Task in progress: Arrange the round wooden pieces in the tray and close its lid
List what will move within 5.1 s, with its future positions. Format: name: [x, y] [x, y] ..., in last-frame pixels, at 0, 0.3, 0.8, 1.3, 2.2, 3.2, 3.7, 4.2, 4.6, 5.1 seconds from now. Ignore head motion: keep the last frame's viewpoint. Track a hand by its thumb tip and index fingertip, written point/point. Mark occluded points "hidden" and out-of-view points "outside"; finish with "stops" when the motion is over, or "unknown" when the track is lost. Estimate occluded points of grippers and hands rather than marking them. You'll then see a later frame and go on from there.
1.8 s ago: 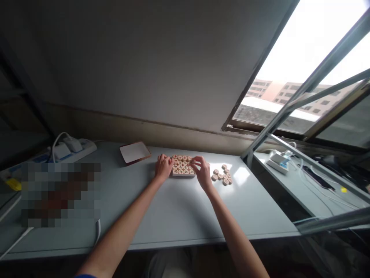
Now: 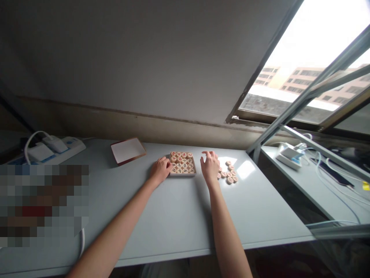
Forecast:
round wooden chess piece: [213, 163] [211, 161] [187, 156] [190, 159] [190, 158] hidden hidden hidden hidden hidden
round wooden chess piece: [219, 169] [219, 169] [219, 169] [219, 169] [219, 169] [219, 166] [206, 159] [191, 160] hidden hidden
round wooden chess piece: [218, 176] [218, 176] [218, 176] [218, 176] [218, 176] [218, 176] [218, 176] [218, 176] [212, 174] [204, 170]
right hand: [202, 157]/[202, 153] [209, 161]/[208, 161] [187, 162]/[186, 155] [190, 162]/[190, 162] [189, 159]/[190, 166] [218, 168]/[219, 166] [205, 159]/[206, 158] [191, 161]/[194, 158] [204, 163]/[205, 156] [206, 170]/[205, 170]

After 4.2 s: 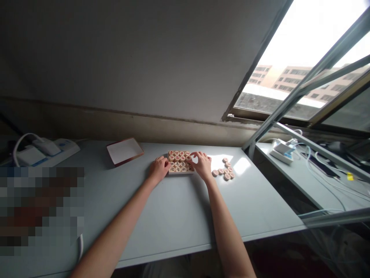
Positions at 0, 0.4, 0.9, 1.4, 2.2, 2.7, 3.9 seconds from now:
round wooden chess piece: [215, 173] [209, 171] [202, 168] [174, 161] hidden hidden hidden
round wooden chess piece: [225, 161] [225, 161] [225, 161] [225, 161] [215, 160] [178, 161] hidden
round wooden chess piece: [227, 164] [227, 164] [227, 164] [227, 164] [227, 164] [227, 164] [214, 156]
right hand: [189, 159]/[191, 156] [201, 160]/[202, 154] [204, 168]/[203, 167] [173, 165]/[171, 159] [214, 161]/[214, 159] [177, 164]/[176, 156] [212, 158]/[210, 155]

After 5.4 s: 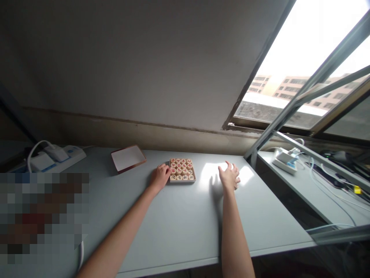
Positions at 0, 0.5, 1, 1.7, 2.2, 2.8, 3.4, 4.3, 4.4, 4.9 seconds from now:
round wooden chess piece: hidden [206, 166] [196, 164] [190, 170] [190, 171] hidden hidden hidden hidden hidden
round wooden chess piece: hidden hidden hidden hidden hidden [206, 173] [178, 173] [174, 175] stops
right hand: [220, 166]/[225, 161] [209, 170]/[205, 164] [197, 168]/[196, 160] [191, 172]/[190, 167] [190, 172]/[190, 169] [205, 170]/[207, 170] [178, 176]/[176, 171] [175, 178]/[174, 174] [175, 178]/[174, 174] [184, 171]/[181, 170]

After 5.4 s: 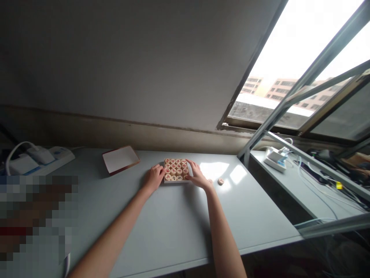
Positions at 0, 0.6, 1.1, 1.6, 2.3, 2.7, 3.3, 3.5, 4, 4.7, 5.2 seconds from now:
round wooden chess piece: [200, 178] [198, 178] [176, 175] [174, 177] [174, 177] [174, 177] [174, 177] [174, 177] hidden hidden hidden
round wooden chess piece: [203, 183] [203, 183] [203, 183] [199, 179] [185, 174] [181, 176] [180, 177] [180, 177] hidden hidden hidden
round wooden chess piece: [221, 181] [221, 181] [221, 181] [221, 181] [221, 181] [221, 181] [220, 181] [201, 179] [187, 175] stops
right hand: [187, 176]/[186, 160] [200, 178]/[201, 178] [175, 179]/[175, 176] [198, 180]/[198, 174] [187, 176]/[187, 171] [181, 179]/[181, 175] [216, 178]/[222, 182] [201, 174]/[204, 175] [186, 178]/[189, 176] [183, 178]/[183, 175] [182, 178]/[182, 175]

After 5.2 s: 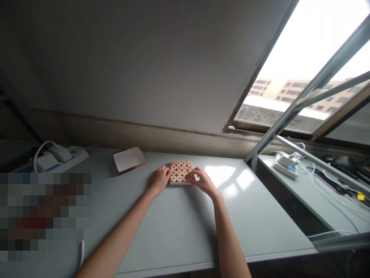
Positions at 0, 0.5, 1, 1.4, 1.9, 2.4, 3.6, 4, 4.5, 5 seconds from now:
printed cardboard box lid: [129, 161] [129, 161] [128, 161] [146, 158] [181, 171] [186, 169] [181, 173] [181, 172] [180, 173] [170, 174]
left hand: [171, 170]/[169, 176] [171, 170]/[169, 176] [147, 161]/[142, 158] [156, 159]/[153, 161] [165, 158]/[167, 157] [174, 171]/[176, 163] [173, 171]/[172, 162] [176, 175]/[174, 164] [174, 172]/[173, 168] [154, 160]/[154, 156]
right hand: [188, 179]/[187, 177] [190, 179]/[190, 178] [189, 177]/[188, 176] [193, 171]/[191, 171] [191, 173]/[187, 171] [196, 165]/[193, 162] [183, 190]/[188, 163] [183, 185]/[187, 164] [187, 174]/[186, 165] [183, 169]/[186, 163]

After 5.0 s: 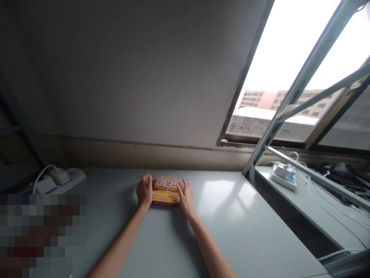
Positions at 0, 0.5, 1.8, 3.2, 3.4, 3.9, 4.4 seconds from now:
printed cardboard box lid: [166, 192] [168, 191] [120, 182] stops
round wooden chess piece: hidden hidden hidden hidden hidden [179, 188] [196, 178]
left hand: [149, 178]/[149, 174] [160, 181]/[160, 179] stops
right hand: [178, 185]/[182, 179] [178, 187]/[180, 179] [180, 179]/[177, 177] [198, 177]/[198, 174] [178, 185]/[177, 185] [179, 188]/[180, 186] [195, 178]/[197, 177]

